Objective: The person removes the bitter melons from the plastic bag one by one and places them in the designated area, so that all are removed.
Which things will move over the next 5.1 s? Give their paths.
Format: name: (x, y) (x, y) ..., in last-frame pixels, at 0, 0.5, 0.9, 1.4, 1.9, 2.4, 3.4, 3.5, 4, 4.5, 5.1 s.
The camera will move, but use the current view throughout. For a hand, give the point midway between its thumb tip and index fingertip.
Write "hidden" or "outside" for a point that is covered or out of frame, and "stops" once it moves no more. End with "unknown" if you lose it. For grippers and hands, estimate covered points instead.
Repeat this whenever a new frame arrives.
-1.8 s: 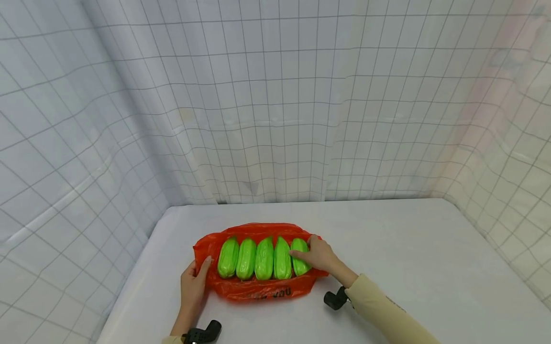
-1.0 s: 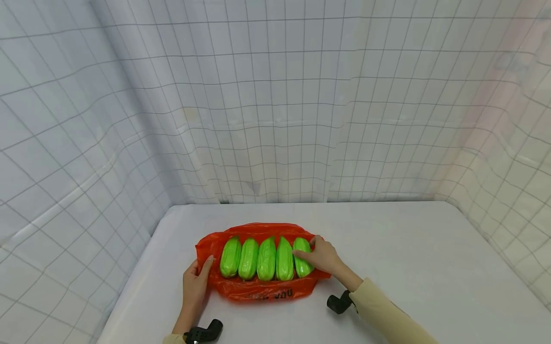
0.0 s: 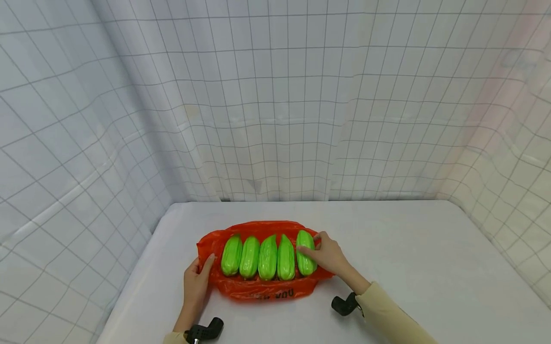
green bitter melon: (306, 253) (308, 252) (310, 251) (311, 250) (312, 248) (314, 243) (328, 230) (330, 229) (334, 228) (337, 229) (341, 232)
right hand: (297, 245) (299, 243) (301, 241) (302, 241) (304, 238) (306, 234) (322, 221) (324, 220) (328, 219) (331, 219) (333, 223)

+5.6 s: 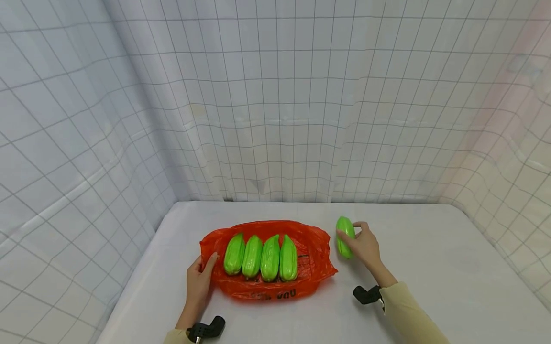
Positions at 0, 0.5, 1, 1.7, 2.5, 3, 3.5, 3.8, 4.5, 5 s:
right hand: (338, 229) (338, 233) (338, 234) (339, 236) (340, 237) (341, 237) stops

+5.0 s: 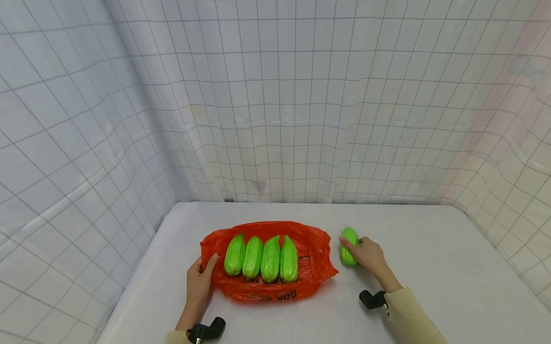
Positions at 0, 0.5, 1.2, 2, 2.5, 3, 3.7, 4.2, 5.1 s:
right hand: (343, 242) (346, 233) (325, 220) (303, 224) (292, 231) (287, 233) (283, 239) (278, 243) (274, 245)

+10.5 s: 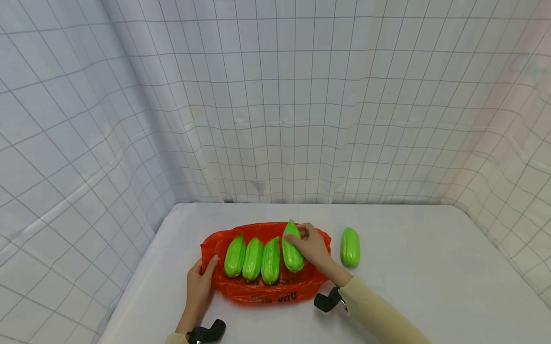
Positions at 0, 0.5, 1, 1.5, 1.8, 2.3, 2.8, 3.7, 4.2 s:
green bitter melon: (293, 247) (297, 243) (305, 239) (318, 235) (327, 232) (341, 230) (352, 230) (367, 235) (370, 237)
right hand: (282, 231) (287, 227) (295, 223) (309, 219) (318, 217) (333, 215) (345, 216) (359, 220) (362, 223)

